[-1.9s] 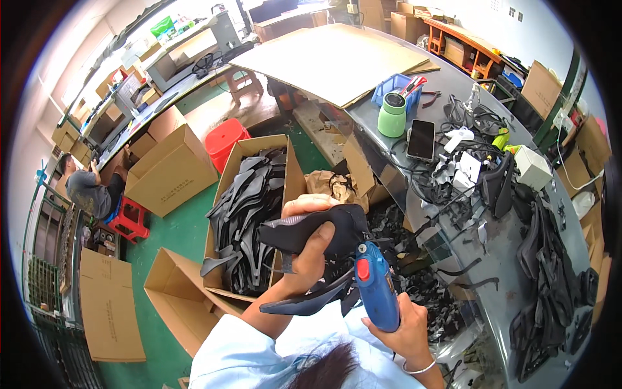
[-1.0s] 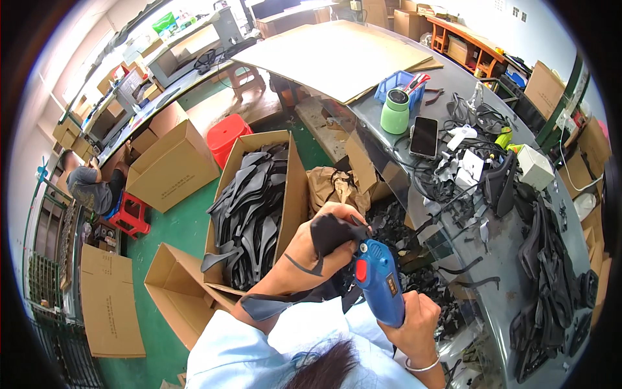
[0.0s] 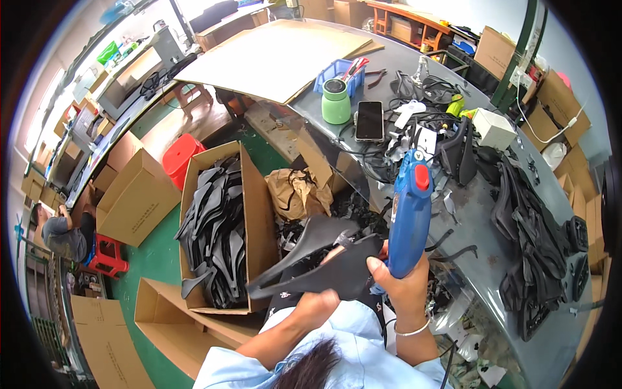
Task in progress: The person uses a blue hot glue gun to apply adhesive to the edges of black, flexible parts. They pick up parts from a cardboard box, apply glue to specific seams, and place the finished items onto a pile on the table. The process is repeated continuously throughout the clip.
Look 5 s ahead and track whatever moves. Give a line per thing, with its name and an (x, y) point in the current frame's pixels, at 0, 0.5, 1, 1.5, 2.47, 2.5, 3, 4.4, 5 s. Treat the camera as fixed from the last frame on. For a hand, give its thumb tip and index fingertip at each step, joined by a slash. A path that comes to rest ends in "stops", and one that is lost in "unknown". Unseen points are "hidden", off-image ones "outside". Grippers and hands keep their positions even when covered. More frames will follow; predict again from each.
blue electric cutter with red button: (410, 214) (350, 268) (358, 269) (353, 277) (353, 280) (353, 282) (361, 272) (413, 273) (428, 271)
black V-shaped flexible part: (326, 265) (249, 243) (249, 238) (235, 227) (228, 229) (230, 229) (211, 266) hidden hidden
black V-shaped flexible part: (458, 157) (458, 157) (458, 157) (458, 157) (458, 157) (458, 157) (458, 157) (458, 157) (441, 109)
left hand: (334, 284)/(349, 253) (260, 256)/(265, 227) (259, 253)/(271, 227) (261, 245)/(278, 226) (274, 253)/(286, 233) (276, 254)/(288, 234) (207, 272)/(208, 267) (437, 183)/(452, 173) (428, 118)/(422, 108)
right hand: (368, 263)/(385, 245) (348, 303)/(369, 292) (357, 301)/(379, 292) (368, 301)/(381, 297) (364, 305)/(379, 299) (363, 306)/(378, 299) (360, 305)/(377, 295) (393, 296)/(415, 293) (404, 289)/(422, 287)

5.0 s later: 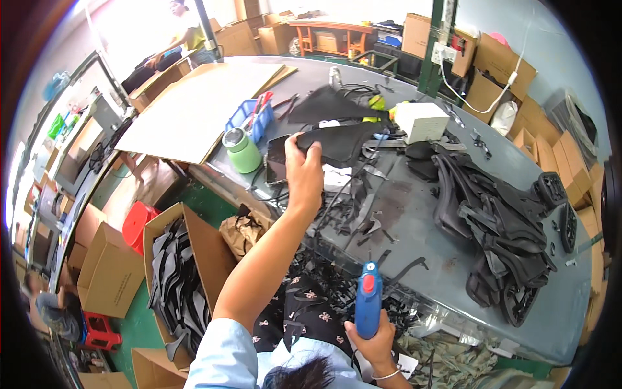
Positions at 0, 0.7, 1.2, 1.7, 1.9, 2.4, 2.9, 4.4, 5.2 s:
blue electric cutter with red button: (368, 301) (284, 314) (274, 319) (277, 306) (293, 270) (309, 259) (270, 325) stops
black V-shaped flexible part: (335, 128) (232, 272) (218, 277) (242, 297) (267, 334) (251, 338) (170, 333) (146, 325) (137, 301)
left hand: (319, 146)/(313, 136) (210, 288)/(203, 272) (214, 302)/(205, 283) (240, 311)/(235, 291) (256, 319)/(262, 308) (272, 347)/(287, 326) (172, 330)/(178, 288) (164, 312)/(160, 288) (197, 311)/(197, 294)
right hand: (346, 325)/(367, 317) (286, 344)/(305, 334) (281, 347)/(296, 337) (281, 339)/(299, 325) (275, 322)/(294, 299) (280, 320)/(294, 298) (274, 359)/(291, 345) (287, 356)/(295, 343) (282, 353)/(293, 343)

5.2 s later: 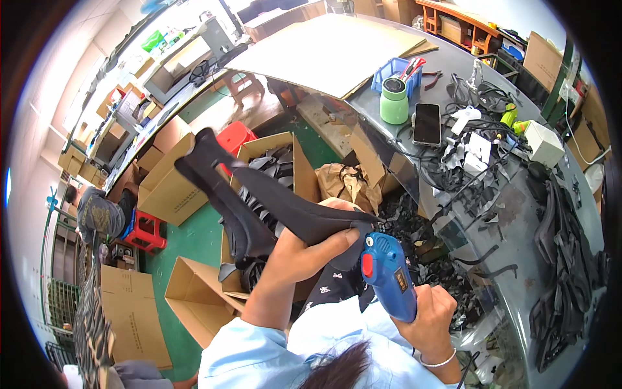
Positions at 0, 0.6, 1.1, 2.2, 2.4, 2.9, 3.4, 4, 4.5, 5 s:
blue electric cutter with red button: (390, 276) (383, 284) (388, 285) (440, 240) (447, 239) (388, 277) (385, 279) (396, 283) (386, 291) (381, 292)
black V-shaped flexible part: (272, 204) (328, 212) (320, 253) (316, 282) (320, 283) (285, 270) (285, 274) (270, 249) (261, 228) (271, 237)
left hand: (353, 236)/(359, 217) (371, 245)/(375, 222) (372, 262)/(376, 244) (386, 285)/(393, 270) (386, 294)/(395, 280) (326, 235)/(327, 208) (334, 241)/(333, 214) (336, 251)/(349, 232) (333, 259)/(345, 244) (349, 264)/(368, 248)
right hand: (391, 308)/(413, 300) (375, 321)/(403, 308) (374, 326)/(402, 305) (398, 280)/(425, 267) (405, 288)/(421, 272) (378, 313)/(409, 302) (384, 315)/(407, 303) (397, 314)/(416, 305) (397, 315)/(418, 312) (390, 320)/(410, 313)

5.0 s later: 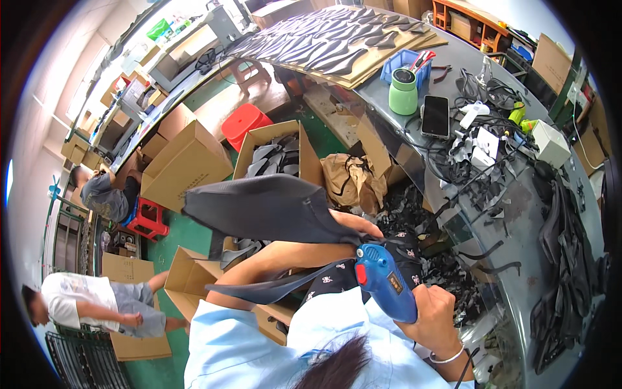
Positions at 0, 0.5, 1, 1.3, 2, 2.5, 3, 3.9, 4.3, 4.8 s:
blue electric cutter with red button: (386, 282) (392, 271) (401, 236) (371, 249) (401, 275) (381, 293) (378, 292) (380, 285) (381, 282) (386, 278)
black V-shaped flexible part: (277, 222) (308, 206) (331, 296) (333, 296) (321, 225) (310, 220) (312, 227) (317, 248) (322, 255) (327, 248)
left hand: (355, 251)/(375, 235) (304, 189)/(306, 164) (387, 271)/(394, 265) (381, 267)/(387, 259) (315, 203)/(312, 184) (307, 196)/(305, 175) (309, 206)/(304, 182) (335, 236)/(322, 207) (346, 242)/(329, 216) (352, 240)/(345, 213)
right hand: (394, 311)/(414, 304) (397, 302)/(416, 293) (390, 283)/(417, 259) (392, 280)/(405, 265) (393, 308)/(418, 295) (390, 321)/(406, 311) (385, 322)/(403, 313) (376, 318)/(398, 308) (376, 316)/(399, 306) (393, 306)/(411, 306)

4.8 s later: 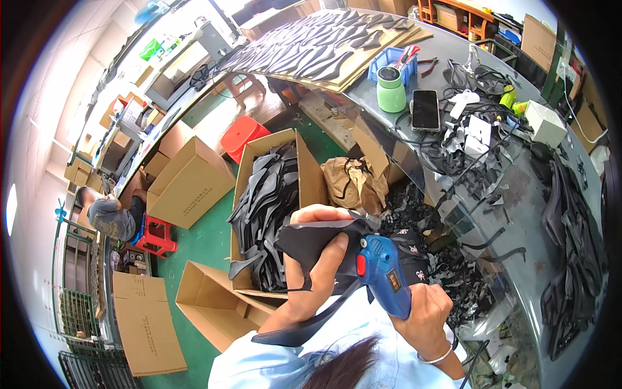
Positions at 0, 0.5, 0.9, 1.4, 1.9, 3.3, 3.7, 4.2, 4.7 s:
blue electric cutter with red button: (385, 275) (381, 281) (401, 266) (457, 209) (395, 260) (387, 278) (390, 277) (396, 278) (447, 267)
black V-shaped flexible part: (319, 248) (334, 247) (355, 271) (374, 263) (300, 225) (279, 217) (233, 288) (293, 331) hidden
left hand: (342, 239)/(334, 213) (353, 251)/(365, 226) (369, 283)/(383, 244) (385, 282)/(399, 248) (308, 242)/(321, 213) (325, 249)/(329, 231) (227, 294)/(231, 295) (280, 333)/(281, 335) (425, 205)/(427, 203)
right hand: (394, 303)/(412, 301) (386, 309)/(410, 306) (395, 295)/(419, 283) (416, 254)/(436, 237) (385, 293)/(417, 286) (397, 301)/(414, 295) (391, 308)/(411, 295) (396, 307)/(414, 295) (427, 294)/(451, 290)

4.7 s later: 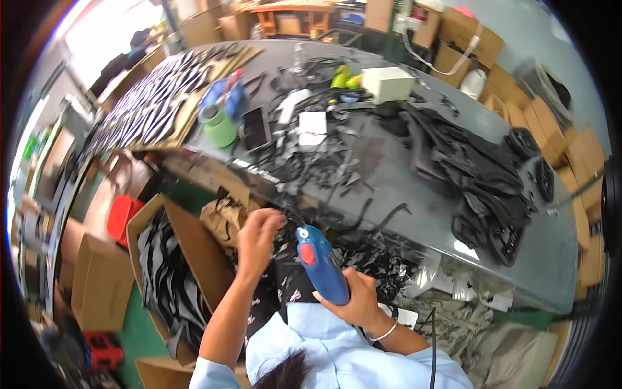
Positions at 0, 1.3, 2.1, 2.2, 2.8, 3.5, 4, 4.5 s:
blue electric cutter with red button: (322, 265) (326, 249) (274, 278) (275, 278) (290, 214) (283, 225) (269, 291) (279, 286)
black V-shaped flexible part: hidden (281, 202) (225, 230) (226, 230) (266, 278) (217, 295) (175, 309) (163, 297)
left hand: (273, 221)/(276, 217) (258, 214)/(262, 197) (225, 267)/(207, 244) (226, 268)/(210, 245) (260, 282)/(256, 259) (223, 282)/(240, 251) (177, 305)/(171, 267) (173, 282)/(183, 254)
right hand: (317, 296)/(338, 282) (320, 281)/(342, 270) (280, 311)/(299, 292) (280, 311)/(300, 292) (278, 268)/(299, 244) (265, 285)/(287, 260) (276, 326)/(297, 307) (290, 318)/(307, 300)

